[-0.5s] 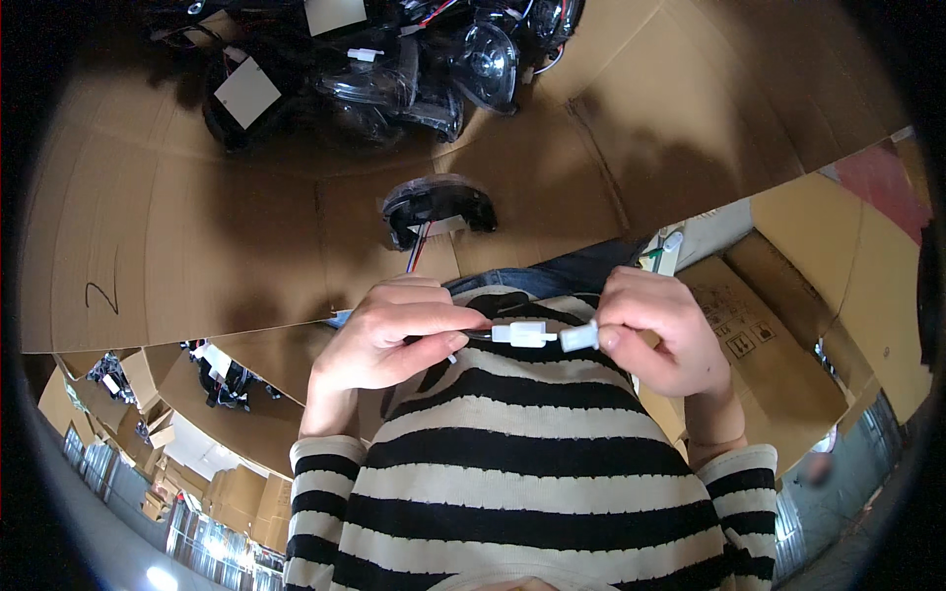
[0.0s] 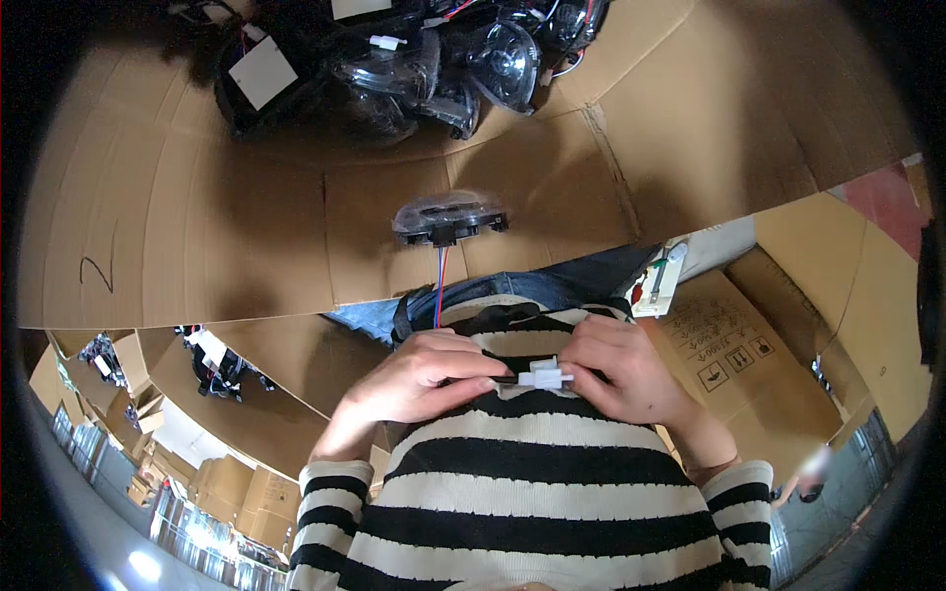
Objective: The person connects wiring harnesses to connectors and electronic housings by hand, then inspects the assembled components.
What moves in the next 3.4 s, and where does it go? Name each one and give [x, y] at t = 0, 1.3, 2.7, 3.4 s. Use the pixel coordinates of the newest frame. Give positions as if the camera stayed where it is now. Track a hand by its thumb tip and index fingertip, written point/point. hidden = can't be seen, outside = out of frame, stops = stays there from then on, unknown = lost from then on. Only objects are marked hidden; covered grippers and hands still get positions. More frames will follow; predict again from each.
white test connector with green lead: [551, 369] [543, 387] [518, 161] hidden
left hand: [485, 383]/[500, 371] [480, 400]/[493, 388] [556, 272]/[556, 239] [628, 227]/[608, 193]
right hand: [569, 370]/[574, 367] [556, 388]/[563, 383] [528, 189]/[532, 189] [577, 186]/[552, 173]

